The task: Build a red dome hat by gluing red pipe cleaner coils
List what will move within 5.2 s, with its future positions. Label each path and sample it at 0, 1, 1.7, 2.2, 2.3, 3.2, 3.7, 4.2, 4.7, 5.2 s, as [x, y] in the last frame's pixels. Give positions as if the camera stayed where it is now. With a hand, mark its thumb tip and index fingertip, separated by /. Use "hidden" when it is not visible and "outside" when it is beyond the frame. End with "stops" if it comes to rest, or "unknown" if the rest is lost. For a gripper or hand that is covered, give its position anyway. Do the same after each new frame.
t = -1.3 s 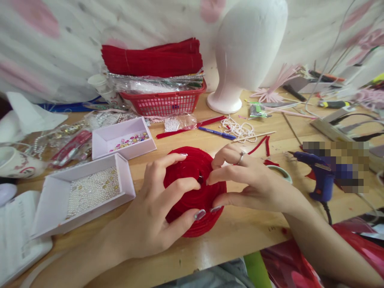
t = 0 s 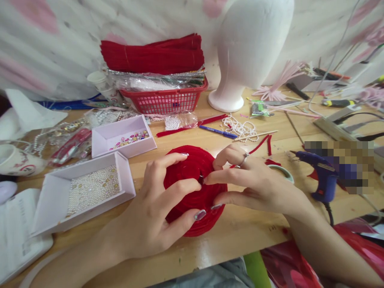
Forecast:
left hand: [191, 202]/[199, 187] [189, 202]/[198, 188] [189, 202]/[198, 188] [188, 202]/[199, 189] [189, 203]/[199, 189] [169, 194]/[178, 180] [169, 193]/[178, 178] [167, 191]/[179, 178] [181, 200]/[181, 178] [184, 205]/[183, 179]
right hand: [215, 202]/[205, 183] [214, 198]/[206, 185] [214, 197]/[207, 189] [214, 199]/[205, 184] [214, 201]/[206, 180] [213, 200]/[207, 177] [214, 201]/[207, 177] [214, 201]/[208, 178] [215, 200]/[208, 178] [213, 196]/[208, 171]

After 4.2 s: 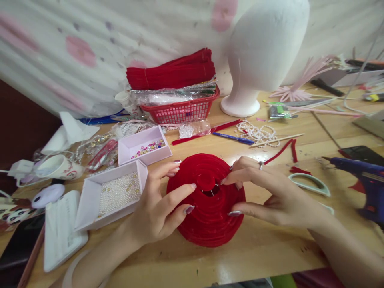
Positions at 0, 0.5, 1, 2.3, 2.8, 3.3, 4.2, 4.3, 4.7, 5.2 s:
left hand: [183, 199]/[194, 187] [197, 208]/[196, 186] [199, 213]/[198, 188] [194, 208]/[201, 196] [194, 206]/[200, 194] [184, 199]/[182, 182] [188, 206]/[197, 195] [187, 206]/[199, 196] [187, 207]/[203, 198] [194, 210]/[206, 200]

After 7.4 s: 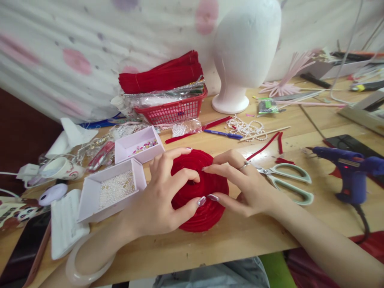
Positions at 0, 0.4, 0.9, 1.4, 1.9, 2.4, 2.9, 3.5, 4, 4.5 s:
long red pipe cleaner: [264, 148] [264, 148] [264, 148] [264, 148] [264, 148] [264, 148] [249, 157] [252, 155] [251, 162] [251, 162]
left hand: [194, 195]/[197, 183] [195, 194]/[197, 182] [192, 195]/[196, 179] [168, 190]/[170, 178] [172, 194]/[177, 179] [172, 193]/[180, 181] [157, 197]/[156, 196] [153, 184]/[156, 191] [154, 179]/[156, 185] unknown
right hand: [213, 194]/[204, 172] [212, 194]/[204, 172] [213, 194]/[203, 172] [213, 192]/[203, 172] [213, 191]/[203, 171] [213, 191]/[203, 172] [234, 146]/[239, 152] [267, 123]/[264, 131] [266, 160]/[248, 158] [257, 161]/[243, 161]

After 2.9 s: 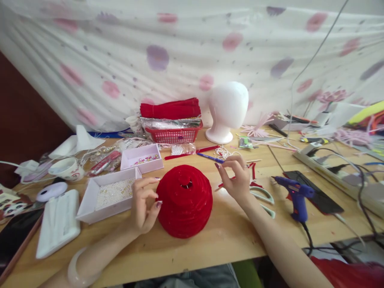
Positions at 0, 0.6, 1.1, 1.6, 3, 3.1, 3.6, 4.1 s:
red coiled dome hat: [184, 200] [184, 200] [184, 200] [184, 200] [195, 190] [202, 167] stops
long red pipe cleaner: [231, 179] [234, 177] [234, 184] [234, 184] [217, 211] [224, 209] [240, 210] [222, 183]
left hand: [158, 199]/[159, 197] [155, 190]/[157, 196] [156, 187]/[155, 193] unknown
right hand: [219, 167]/[222, 171] [240, 154]/[238, 160] [243, 183]/[230, 180] [237, 184]/[226, 183] [231, 207]/[224, 200] [230, 203]/[222, 201] [273, 203]/[266, 192] [256, 203]/[250, 196]

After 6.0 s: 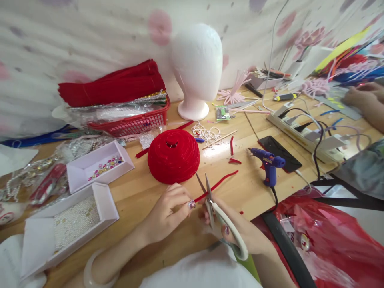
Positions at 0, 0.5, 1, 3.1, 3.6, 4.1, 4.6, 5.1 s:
red coiled dome hat: [173, 156] [173, 156] [173, 156] [173, 156] [173, 156] [173, 156] [172, 185] [172, 182]
pale green-handled scissors: [217, 211] [217, 210] [218, 211] [212, 201] [237, 175] [225, 160] stops
long red pipe cleaner: [215, 186] [218, 186] [219, 186] [223, 177] [211, 183] stops
short red pipe cleaner piece: hidden hidden hidden hidden [146, 168] [142, 173] [139, 178] [168, 217]
left hand: [191, 200]/[187, 218] [190, 200]/[185, 218] [191, 199]/[184, 217] [186, 188]/[187, 204] [142, 174]/[148, 183] unknown
right hand: [218, 227]/[199, 206] [216, 220]/[205, 214] [212, 214]/[204, 213] [199, 204]/[205, 211] [229, 175]/[224, 165] [226, 161]/[225, 162] [192, 190]/[192, 161] [173, 221]/[167, 218]

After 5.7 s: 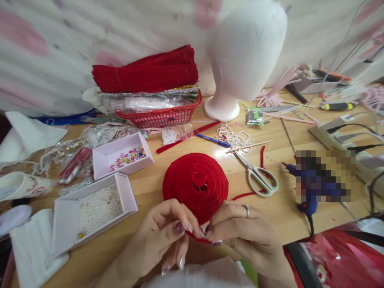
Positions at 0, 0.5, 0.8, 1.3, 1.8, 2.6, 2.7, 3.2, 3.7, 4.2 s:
pale green-handled scissors: [256, 174] [256, 174] [256, 174] [256, 174] [256, 174] [256, 174] [256, 174] [255, 175] [265, 177] [263, 216]
short red pipe cleaner piece: [199, 238] [209, 258] [205, 214] [203, 193] [203, 188] [209, 227] [211, 231] [236, 257] [228, 206] [250, 192]
left hand: [186, 223]/[187, 233] [199, 232]/[198, 244] [181, 203]/[187, 200] [179, 204]/[192, 190] [186, 205]/[200, 191] [191, 220]/[206, 219] [193, 224]/[208, 224] [223, 251]/[234, 258] [222, 212]/[225, 217] [241, 194]/[248, 197]
right hand: [224, 242]/[204, 246] [222, 263]/[215, 262] [222, 211]/[217, 216] [216, 191]/[213, 193] [216, 182]/[208, 183] [228, 222]/[226, 222] [233, 224]/[230, 224] [271, 191]/[266, 187] [278, 193]/[272, 195] [289, 249]/[242, 210]

